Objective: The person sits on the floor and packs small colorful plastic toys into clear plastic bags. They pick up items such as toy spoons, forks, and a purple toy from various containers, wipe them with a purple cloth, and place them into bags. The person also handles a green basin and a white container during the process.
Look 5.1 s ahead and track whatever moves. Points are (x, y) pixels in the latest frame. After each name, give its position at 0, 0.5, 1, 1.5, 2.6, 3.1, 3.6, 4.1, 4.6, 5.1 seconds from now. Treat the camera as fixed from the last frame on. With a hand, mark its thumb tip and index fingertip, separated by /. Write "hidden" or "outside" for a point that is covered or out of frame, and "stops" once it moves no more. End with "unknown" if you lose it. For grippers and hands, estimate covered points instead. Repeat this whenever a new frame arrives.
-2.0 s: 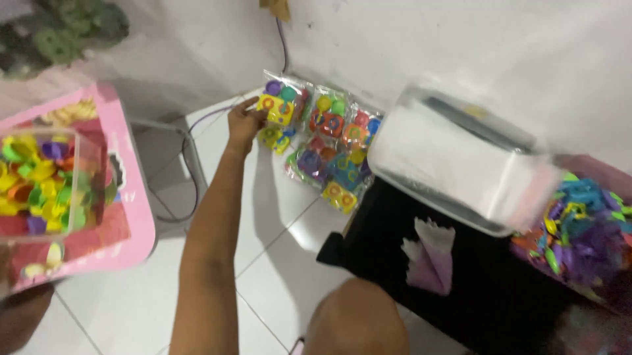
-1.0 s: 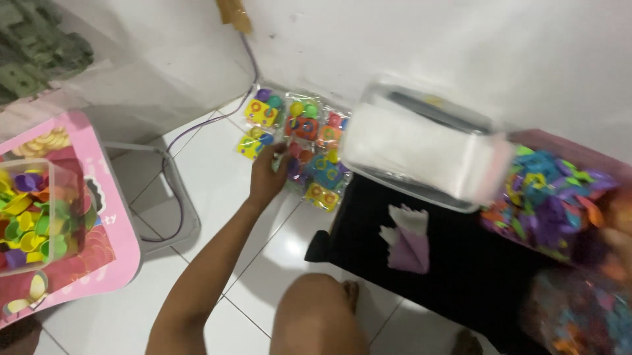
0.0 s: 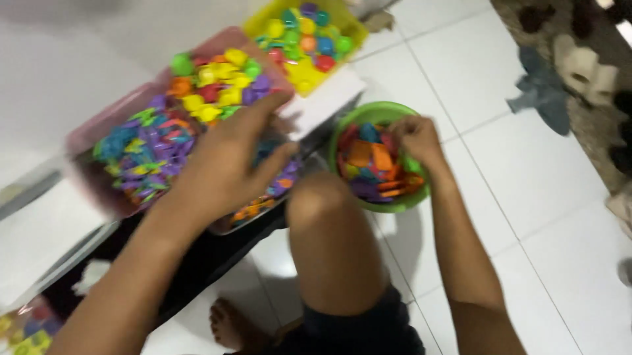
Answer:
purple cloth: (92, 277) (92, 277) (92, 277) (92, 277) (502, 135) (484, 133) (458, 143) (443, 162) (551, 128) (452, 178)
purple toy stove: hidden hidden (381, 171) (576, 114) (490, 104) (479, 130) (493, 125) (512, 117) (479, 124) (464, 120)
left hand: (290, 154)/(288, 104) (393, 133)/(408, 110) (410, 110)/(412, 70) (473, 145)/(494, 45) (394, 82)/(441, 83) (404, 102)/(442, 117) (421, 103)/(435, 113) (402, 109)/(442, 98) (380, 99)/(422, 96) (375, 101)/(414, 98)
right hand: (404, 140)/(394, 139) (371, 163)/(372, 155) (370, 164)/(366, 149) (464, 58)/(465, 47) (453, 155)/(458, 158) (444, 167)/(457, 193) (428, 171)/(442, 193) (424, 182)/(429, 155) (499, 139)/(502, 160) (453, 170)/(456, 183)

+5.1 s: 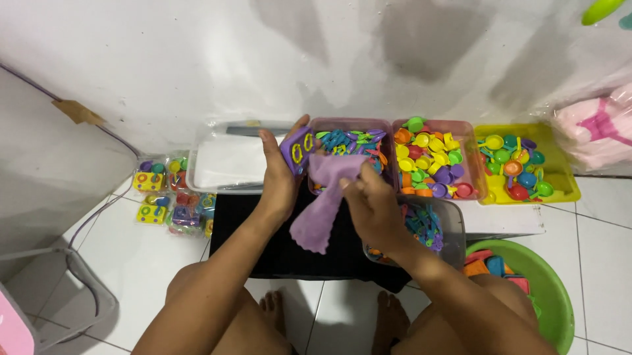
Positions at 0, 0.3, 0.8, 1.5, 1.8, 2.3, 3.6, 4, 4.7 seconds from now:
purple cloth: (326, 197) (324, 166) (349, 143) (457, 156) (581, 147) outside (628, 149) outside outside
purple toy stove: (299, 149) (308, 150) (325, 153) (313, 225) (314, 237) (302, 246) stops
left hand: (255, 132)/(305, 120) (302, 131)/(325, 136) (324, 170)/(310, 124) (315, 229)/(323, 212) (310, 237)/(316, 227) (436, 190)/(433, 184) (470, 182)/(463, 178) (506, 176)/(502, 168) (500, 159)/(498, 156)
right hand: (345, 184)/(351, 195) (334, 186)/(323, 182) (358, 159)/(355, 167) (491, 127)/(477, 122) (599, 137)/(588, 126) outside outside outside outside

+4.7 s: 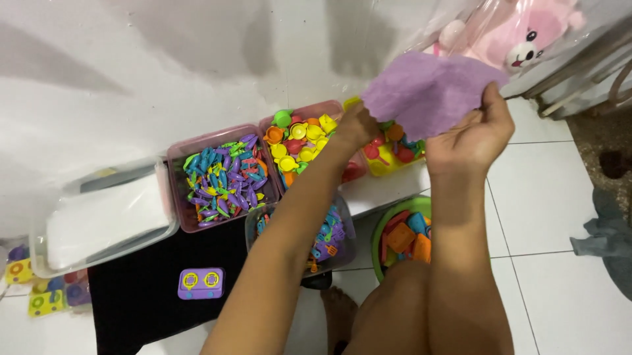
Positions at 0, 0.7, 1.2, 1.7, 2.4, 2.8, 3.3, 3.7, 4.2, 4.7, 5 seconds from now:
purple cloth: (430, 93) (304, 108) (204, 161) (177, 175) (165, 209) (176, 190) (290, 126) (293, 126) (305, 122) stops
yellow toy pan: hidden (283, 89) (193, 147) (176, 168) (173, 169) (132, 173) (241, 251) (237, 254) stops
left hand: (377, 122)/(374, 119) (283, 102)/(290, 80) (189, 167)/(181, 136) (154, 191)/(153, 161) (158, 186)/(158, 175) (117, 184)/(112, 176) (221, 257)/(225, 249) (272, 182)/(271, 179) (300, 171)/(311, 164) (295, 177)/(307, 162) (301, 171)/(294, 165)
right hand: (495, 89)/(482, 75) (312, 102)/(303, 107) (214, 140)/(219, 158) (199, 148)/(192, 154) (148, 192)/(168, 207) (175, 194)/(181, 194) (330, 95)/(320, 97) (335, 95)/(328, 97) (345, 90)/(337, 93) (341, 88)/(332, 94) (343, 85)/(336, 96)

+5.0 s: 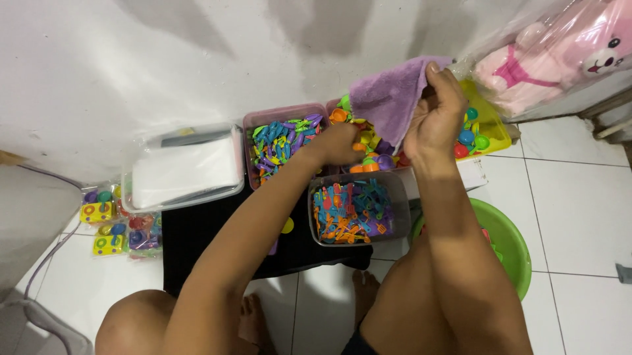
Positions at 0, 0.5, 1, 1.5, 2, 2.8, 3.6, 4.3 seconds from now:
purple cloth: (391, 99) (330, 100) (286, 157) (283, 162) (312, 143) (337, 122) (278, 110) (253, 132)
orange toy pot: hidden (315, 118) (260, 145) (245, 141) (258, 195) (263, 226) stops
left hand: (358, 155)/(350, 148) (306, 104)/(312, 114) (262, 156)/(267, 149) (261, 154)/(248, 151) (255, 204)/(261, 184) (264, 155)/(266, 151) (273, 134)/(274, 131) (242, 137)/(253, 123)
right hand: (436, 69)/(428, 78) (333, 113)/(335, 120) (297, 117)/(288, 116) (305, 122)/(301, 123) (337, 100)/(344, 113) (377, 85)/(374, 94) (286, 141)/(287, 131) (253, 169)/(253, 152)

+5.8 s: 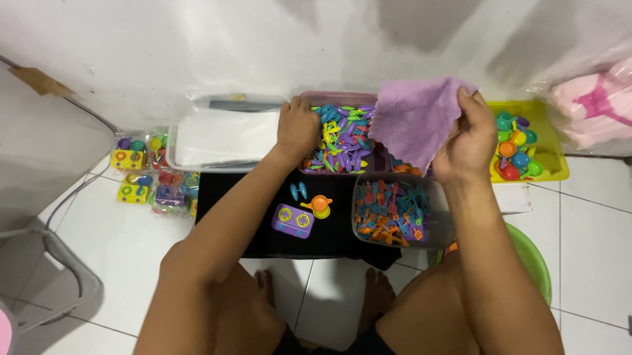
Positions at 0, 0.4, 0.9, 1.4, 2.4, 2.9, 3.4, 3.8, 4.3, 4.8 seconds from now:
purple cloth: (416, 118) (415, 119) (413, 116) (349, 102) (383, 92) (338, 113) (352, 123) (440, 115) stops
green toy vegetables: hidden hidden hidden hidden (350, 106) (337, 113) (321, 120) hidden hidden hidden
left hand: (315, 128)/(310, 120) (318, 131)/(315, 118) (319, 100)/(315, 103) (336, 111)/(340, 103) (343, 106)/(344, 102) (317, 104)/(330, 113) (321, 123)/(319, 109) (300, 206)/(306, 199) (378, 207)/(378, 203) (374, 212)/(382, 212)
right hand: (465, 94)/(460, 95) (460, 91)/(456, 95) (460, 95)/(459, 101) (343, 132)/(345, 126) (375, 132)/(379, 129) (327, 148)/(331, 142) (354, 128)/(365, 137) (495, 95)/(486, 99) stops

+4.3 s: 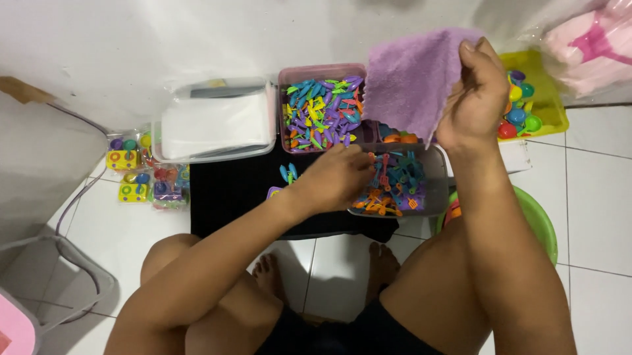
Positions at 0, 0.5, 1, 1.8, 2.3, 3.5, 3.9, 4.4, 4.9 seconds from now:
purple cloth: (413, 83) (415, 84) (437, 58) (297, 98) (357, 101) (321, 127) (355, 103) (318, 126) (334, 137)
orange toy cutlery set: hidden hidden (352, 138) (312, 109) (285, 90) (294, 99) (299, 116) (303, 133) (308, 112)
left hand: (364, 183)/(363, 179) (362, 189)/(370, 188) (334, 127)/(338, 115) (285, 82)/(292, 80) (267, 77)/(271, 69) (283, 91)/(286, 81) (284, 99)/(290, 89) (305, 101)/(305, 102) (298, 95)/(301, 92)
right hand: (468, 51)/(462, 56) (470, 53)/(461, 53) (501, 55)/(503, 71) (294, 144)/(309, 149) (385, 67)/(384, 73) (337, 92)/(344, 87) (383, 74)/(390, 75) (317, 118)/(331, 108) (348, 97)/(349, 97)

